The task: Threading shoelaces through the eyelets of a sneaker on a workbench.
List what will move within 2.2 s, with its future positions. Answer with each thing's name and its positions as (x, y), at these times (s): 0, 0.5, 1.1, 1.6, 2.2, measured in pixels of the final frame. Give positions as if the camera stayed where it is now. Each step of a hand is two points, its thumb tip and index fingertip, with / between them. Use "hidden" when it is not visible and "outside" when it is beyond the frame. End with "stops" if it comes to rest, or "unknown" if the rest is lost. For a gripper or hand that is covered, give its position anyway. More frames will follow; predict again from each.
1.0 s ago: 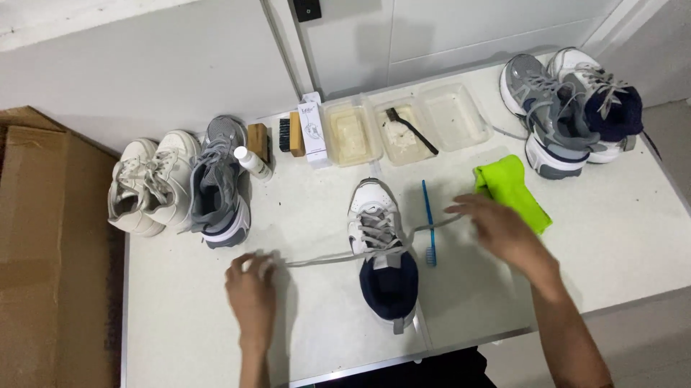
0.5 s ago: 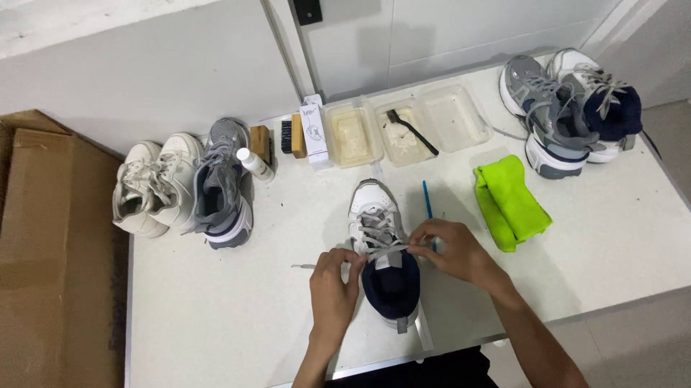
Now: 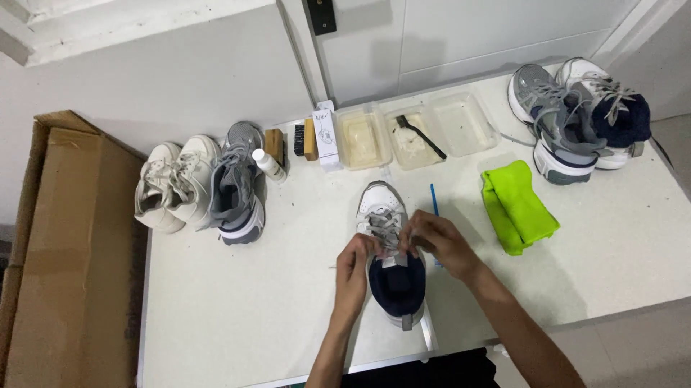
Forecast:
left hand: (362, 240)/(380, 251) (390, 244)/(394, 239) (386, 247)/(382, 248) (379, 244)/(378, 242) (383, 254)/(379, 256)
right hand: (414, 223)/(405, 239) (396, 232)/(390, 223) (393, 240)/(389, 238) (386, 250)/(382, 244) (390, 250)/(386, 242)

